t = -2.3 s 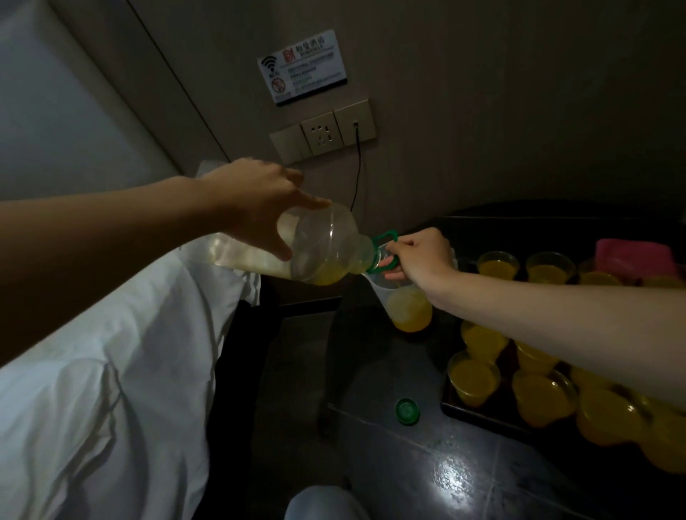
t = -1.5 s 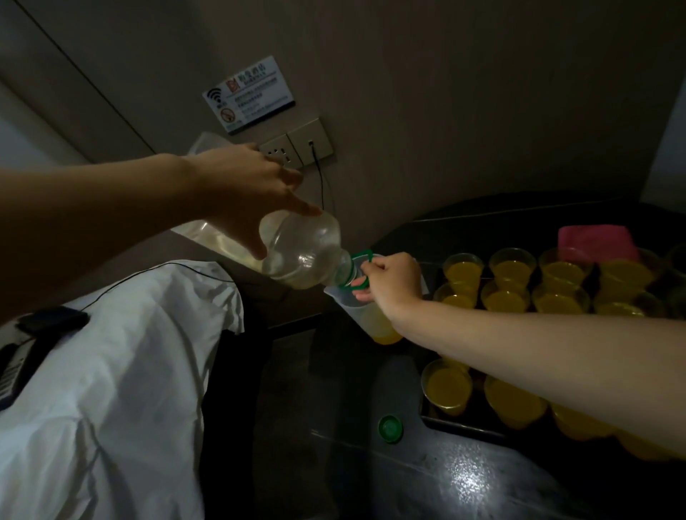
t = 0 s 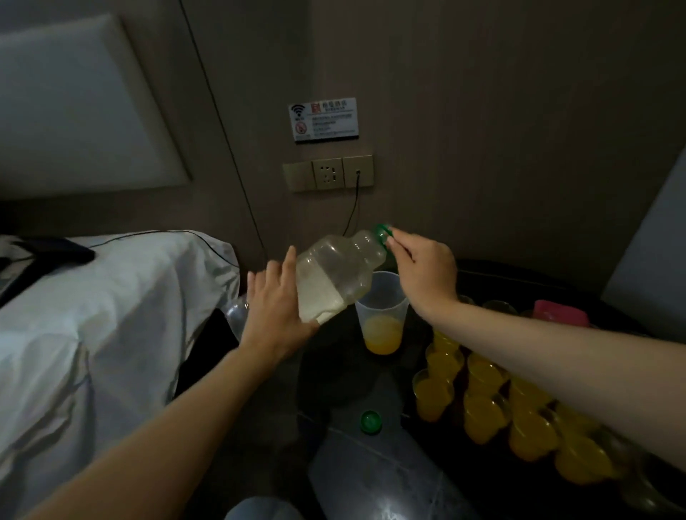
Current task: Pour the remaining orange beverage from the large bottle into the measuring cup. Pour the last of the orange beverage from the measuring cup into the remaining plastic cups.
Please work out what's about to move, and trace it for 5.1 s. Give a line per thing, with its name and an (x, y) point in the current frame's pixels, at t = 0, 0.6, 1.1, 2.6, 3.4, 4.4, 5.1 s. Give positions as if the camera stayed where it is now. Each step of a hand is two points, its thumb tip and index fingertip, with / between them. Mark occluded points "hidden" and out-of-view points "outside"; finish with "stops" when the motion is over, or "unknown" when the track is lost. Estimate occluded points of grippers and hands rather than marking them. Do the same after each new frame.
large clear plastic bottle with green handle: (316, 281) (345, 326) (341, 340) (357, 358) (357, 361) (336, 364) (315, 372)
green bottle cap: (371, 422) (371, 422) hidden (316, 290) (315, 292) (323, 288) (321, 290)
left hand: (328, 317)/(290, 245) (346, 369)/(298, 329) (341, 381)/(288, 345) (348, 335)/(321, 299) (352, 336)/(317, 302) (354, 345)/(306, 282) (394, 305)/(369, 310)
right hand: (394, 237)/(391, 226) (371, 367)/(360, 318) (362, 445)/(357, 412) (310, 305)/(297, 276) (291, 296)/(319, 285) (308, 302)/(330, 281) (408, 266)/(415, 284)

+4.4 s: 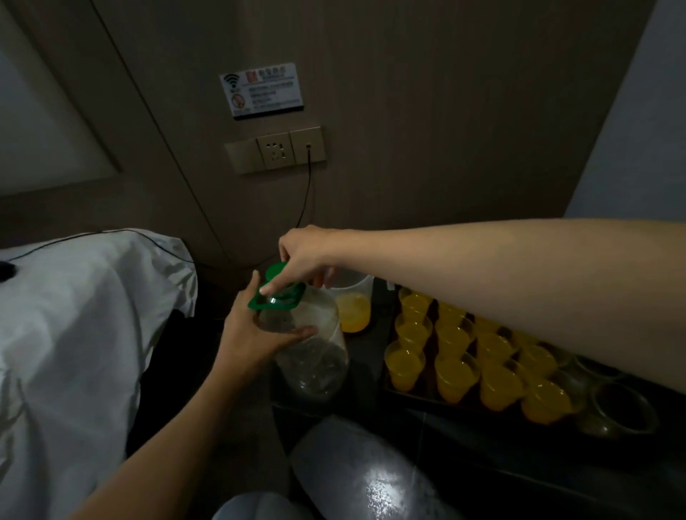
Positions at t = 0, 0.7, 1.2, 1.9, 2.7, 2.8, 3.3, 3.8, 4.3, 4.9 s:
clear plastic measuring cup: (352, 300) (352, 300) (349, 269) (530, 213) outside outside outside outside stops
left hand: (319, 329)/(261, 269) (357, 281)/(333, 290) (328, 278)/(333, 271) (483, 222)/(491, 218) (643, 291)/(659, 278) (641, 295)/(657, 285) (638, 303)/(638, 297) (632, 298)/(635, 296) stops
right hand: (263, 290)/(287, 264) (369, 239)/(377, 257) (368, 246)/(367, 255) (569, 172)/(559, 185) outside outside outside outside outside (670, 234)/outside

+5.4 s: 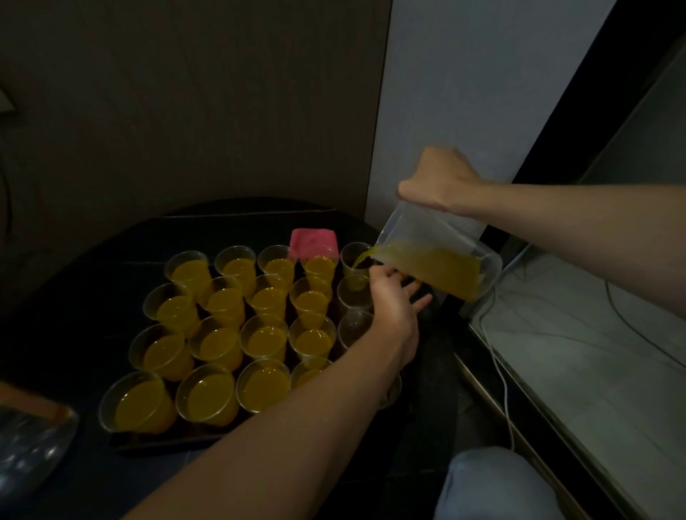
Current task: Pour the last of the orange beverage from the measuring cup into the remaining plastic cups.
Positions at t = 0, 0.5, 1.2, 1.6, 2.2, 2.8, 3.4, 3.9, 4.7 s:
clear plastic measuring cup: (436, 252) (436, 254) (434, 254) (425, 257) (435, 279) (441, 297) (443, 296) stops
left hand: (382, 266)/(393, 259) (382, 268)/(394, 259) (381, 269)/(394, 261) (379, 269)/(390, 257) (386, 287)/(399, 272) (389, 305)/(401, 286) stops
right hand: (407, 189)/(419, 192) (409, 190)/(420, 195) (406, 192)/(418, 197) (409, 195)/(419, 201) (432, 207)/(441, 221) (416, 219)/(432, 226) (412, 220)/(428, 224) stops

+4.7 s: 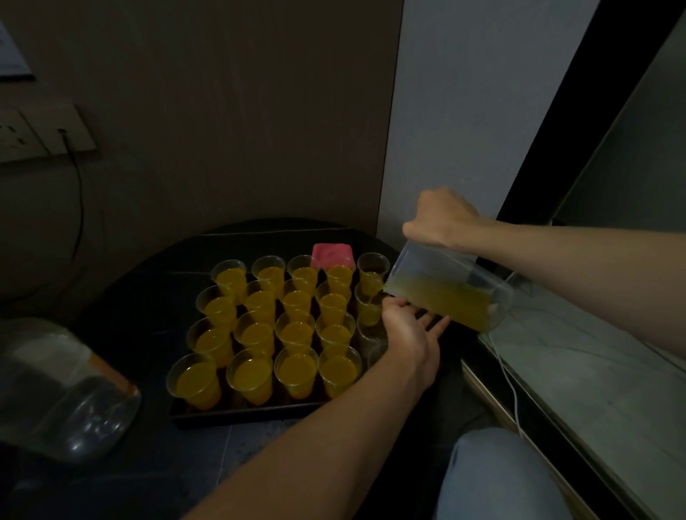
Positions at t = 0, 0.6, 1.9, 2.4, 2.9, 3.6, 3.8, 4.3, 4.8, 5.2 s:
clear plastic measuring cup: (447, 287) (451, 285) (441, 292) (455, 318) (462, 322) (465, 317) (462, 315) (465, 333) (479, 353) (484, 353)
left hand: (401, 297)/(413, 285) (403, 296)/(413, 285) (395, 305)/(405, 294) (405, 329)/(416, 319) (410, 336)/(420, 328) (409, 332)/(420, 324) (408, 331)/(419, 320) (415, 349)/(426, 335) (433, 372)/(443, 357) (435, 378)/(443, 363)
right hand: (413, 230)/(427, 231) (417, 228)/(429, 230) (424, 228)/(437, 237) (419, 253)/(434, 259) (419, 260)/(435, 264) (422, 257)/(437, 261) (424, 255)/(438, 259) (444, 263)/(462, 274) (457, 283)/(471, 299) (453, 284)/(468, 296)

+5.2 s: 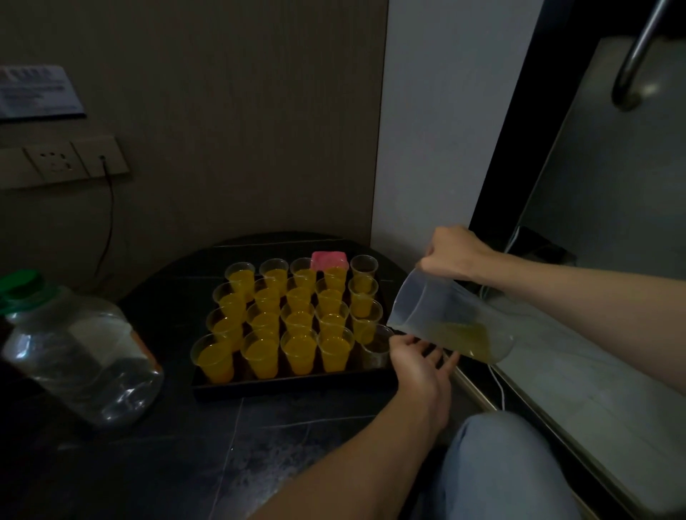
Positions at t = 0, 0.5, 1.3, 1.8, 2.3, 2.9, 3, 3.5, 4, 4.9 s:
clear plastic measuring cup: (449, 316) (448, 317) (452, 306) (446, 301) (444, 298) (429, 294) (427, 295) (426, 294) (414, 282) (260, 227)
left hand: (411, 335)/(419, 328) (408, 335)/(421, 328) (407, 333)/(417, 326) (401, 331)/(411, 322) (399, 329)/(411, 322) (393, 327)/(411, 314) (392, 328)/(411, 314) (390, 329)/(411, 313) (375, 314)/(390, 302) (229, 257)/(242, 238)
right hand: (424, 264)/(435, 273) (416, 269)/(430, 274) (405, 260)/(419, 261) (401, 256)/(412, 256) (395, 255)/(408, 255) (380, 258)/(389, 256) (378, 259)/(386, 257) (372, 263)/(381, 262) (377, 239)/(388, 236) (277, 182)/(269, 185)

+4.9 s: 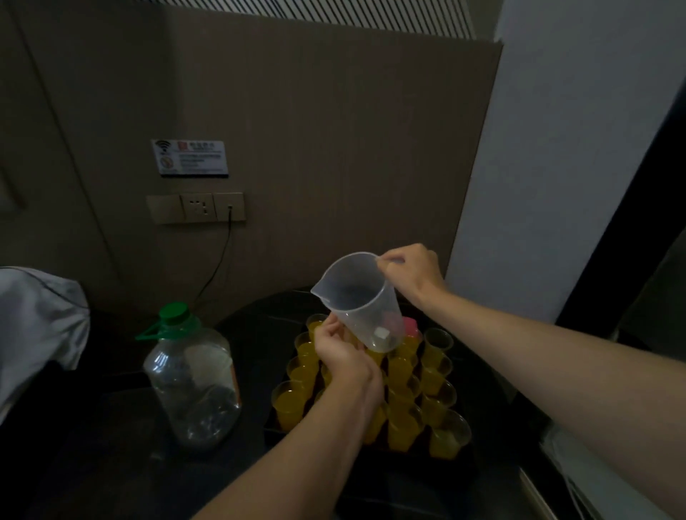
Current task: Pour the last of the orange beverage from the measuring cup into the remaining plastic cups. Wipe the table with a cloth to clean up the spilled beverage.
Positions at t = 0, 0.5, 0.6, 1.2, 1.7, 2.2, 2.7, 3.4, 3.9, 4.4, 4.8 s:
clear plastic measuring cup: (362, 300) (296, 279) (291, 277) (268, 276) (246, 310) (245, 317) (249, 308) stops
folded pink cloth: (409, 327) (409, 327) (409, 327) (409, 327) (409, 327) (409, 327) (409, 327) (409, 327) (380, 322) (333, 312) (335, 295)
left hand: (334, 323)/(346, 308) (291, 292)/(284, 282) (285, 293)/(278, 284) (266, 289)/(253, 283) (240, 310)/(228, 324) (241, 313)/(221, 337) (265, 308)/(259, 326) (389, 291)/(384, 285) (371, 325)/(369, 325) (323, 319)/(323, 319) (331, 296)/(328, 293)
right hand: (382, 261)/(374, 262) (321, 260)/(313, 244) (316, 261)/(309, 242) (291, 266)/(291, 239) (268, 300)/(274, 272) (261, 302)/(269, 281) (295, 274)/(309, 266) (404, 319)/(399, 315) (390, 332)/(378, 326) (338, 330)/(337, 318) (342, 285)/(335, 288)

